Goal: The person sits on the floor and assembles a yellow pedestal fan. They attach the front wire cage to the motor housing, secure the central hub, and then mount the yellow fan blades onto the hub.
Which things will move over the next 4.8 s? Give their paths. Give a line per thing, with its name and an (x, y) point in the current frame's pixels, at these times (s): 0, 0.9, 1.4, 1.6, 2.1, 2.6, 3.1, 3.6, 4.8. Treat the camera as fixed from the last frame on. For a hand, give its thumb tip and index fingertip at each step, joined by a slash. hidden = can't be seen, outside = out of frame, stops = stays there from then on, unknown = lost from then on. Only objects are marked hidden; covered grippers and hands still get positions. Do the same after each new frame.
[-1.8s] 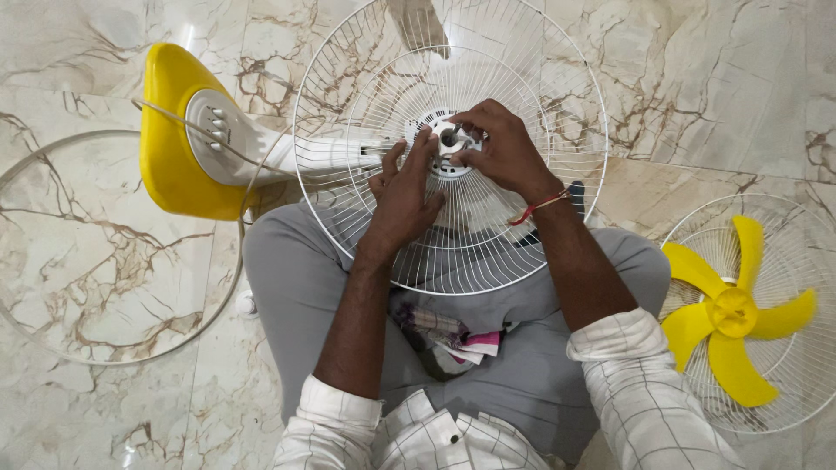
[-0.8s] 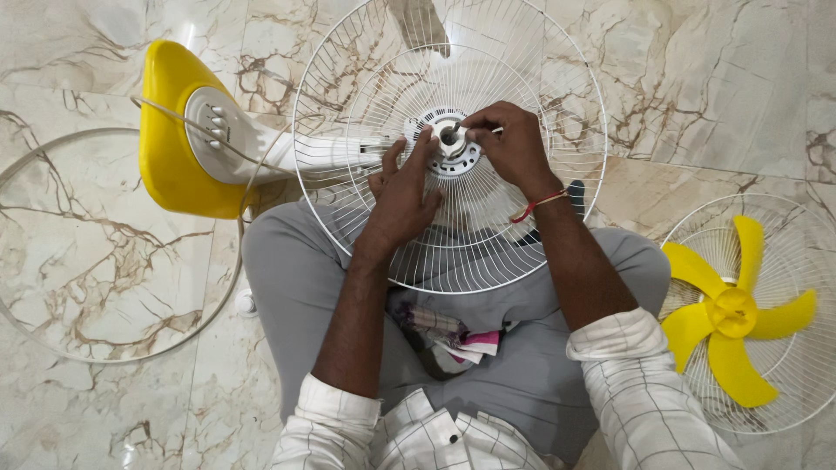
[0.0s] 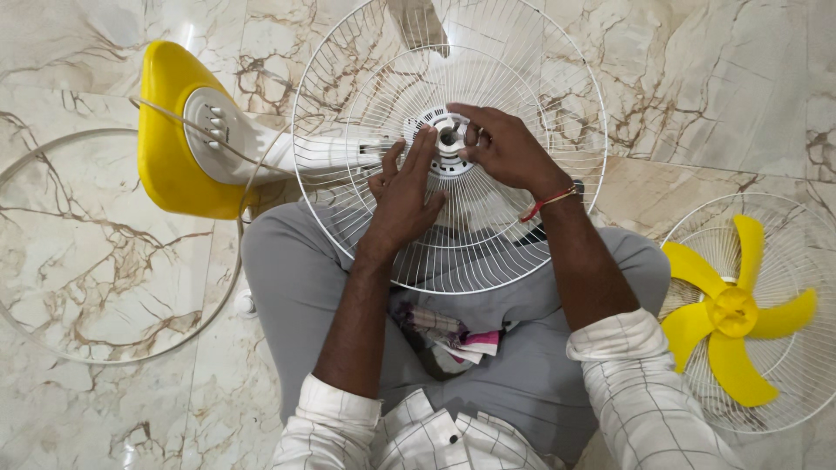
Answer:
right hand: (461, 156)/(450, 115) (442, 158)/(473, 137) (443, 162)/(451, 123) (442, 162)/(456, 121) (446, 164)/(461, 124) (433, 155)/(466, 143) (435, 155)/(452, 117) (456, 139)/(454, 117) (463, 149)/(476, 133)

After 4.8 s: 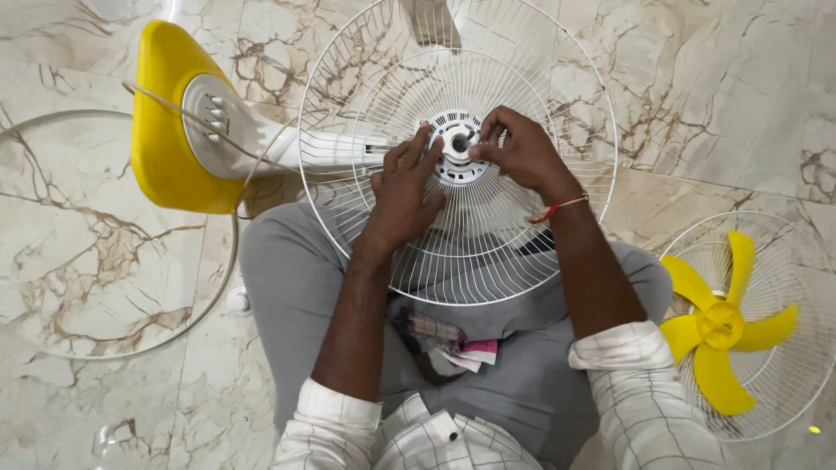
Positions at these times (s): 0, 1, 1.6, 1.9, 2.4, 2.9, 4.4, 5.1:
left hand: (445, 204)/(441, 143) (446, 207)/(429, 135) (449, 203)/(434, 138) (449, 203)/(431, 135) (448, 204)/(439, 137) (448, 202)/(423, 128) (443, 210)/(436, 139) (439, 208)/(439, 139)
right hand: (469, 155)/(483, 139) (477, 162)/(494, 150) (479, 160)/(473, 124) (464, 170)/(476, 141) (468, 168)/(477, 139) (474, 161)/(465, 111) (470, 167)/(459, 124) (445, 167)/(475, 160)

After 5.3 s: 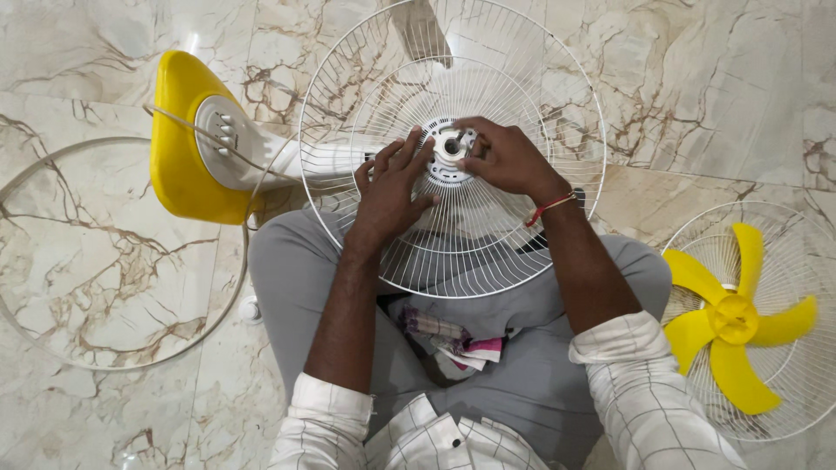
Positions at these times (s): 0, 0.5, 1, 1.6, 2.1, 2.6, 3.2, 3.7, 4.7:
right hand: (456, 169)/(457, 131) (452, 173)/(473, 149) (469, 164)/(455, 127) (463, 162)/(475, 155) (459, 166)/(460, 133) (447, 179)/(465, 160) (448, 173)/(478, 164) (446, 175)/(476, 145) (445, 173)/(471, 140)

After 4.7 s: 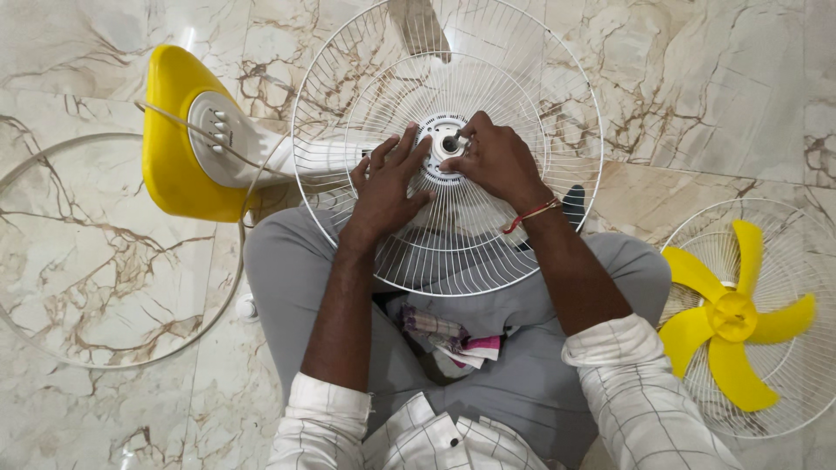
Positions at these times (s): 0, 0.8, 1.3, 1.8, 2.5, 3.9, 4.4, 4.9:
right hand: (441, 170)/(467, 138) (459, 162)/(449, 122) (440, 171)/(466, 141) (461, 165)/(464, 121) (453, 158)/(450, 126) (437, 170)/(472, 145) (454, 173)/(451, 128) (459, 165)/(464, 138)

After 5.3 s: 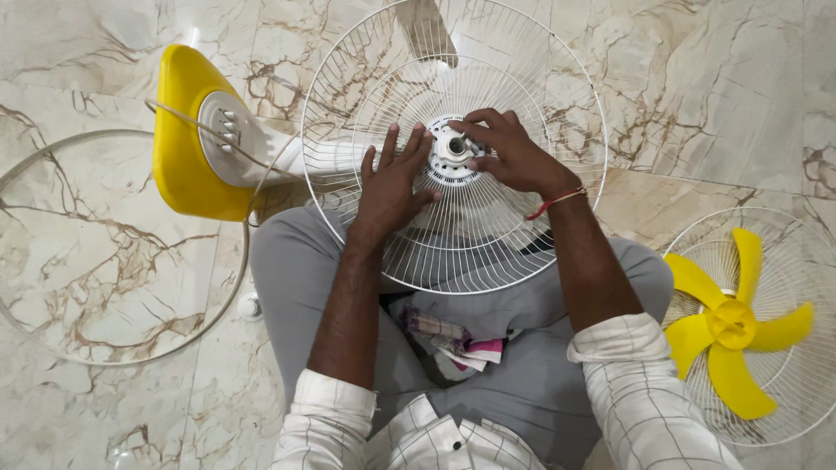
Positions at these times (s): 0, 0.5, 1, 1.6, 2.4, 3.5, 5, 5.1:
left hand: (439, 200)/(431, 136) (440, 201)/(428, 136) (440, 201)/(430, 135) (441, 201)/(430, 134) (441, 199)/(431, 134) (441, 199)/(432, 134) (316, 139)/(314, 128) (319, 143)/(317, 133)
right hand: (468, 172)/(448, 126) (463, 174)/(462, 133) (440, 169)/(480, 155) (465, 160)/(447, 127) (435, 170)/(477, 150) (440, 163)/(457, 130) (578, 114)/(605, 75) (552, 117)/(575, 72)

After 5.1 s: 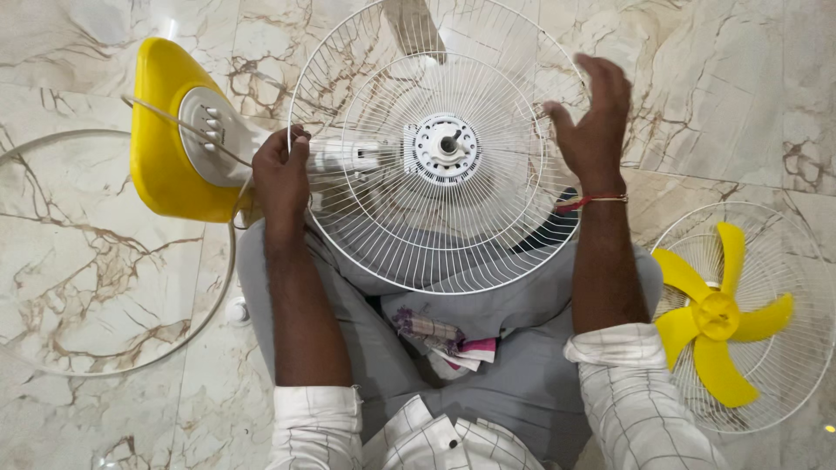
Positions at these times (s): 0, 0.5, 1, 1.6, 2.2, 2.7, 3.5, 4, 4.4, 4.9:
left hand: (303, 140)/(300, 129) (311, 145)/(325, 142) (305, 149)/(324, 150) (305, 149)/(323, 149) (308, 153)/(326, 151) (312, 153)/(328, 152) (312, 154)/(327, 151) (309, 154)/(326, 151) (310, 158)/(327, 154) (312, 151)/(312, 137)
right hand: (545, 111)/(569, 65) (466, 178)/(439, 140) (459, 184)/(448, 140) (437, 182)/(465, 148) (430, 174)/(445, 129) (429, 171)/(447, 137) (450, 176)/(448, 132) (451, 177)/(446, 134) (442, 174)/(445, 137) (439, 376)/(420, 360)

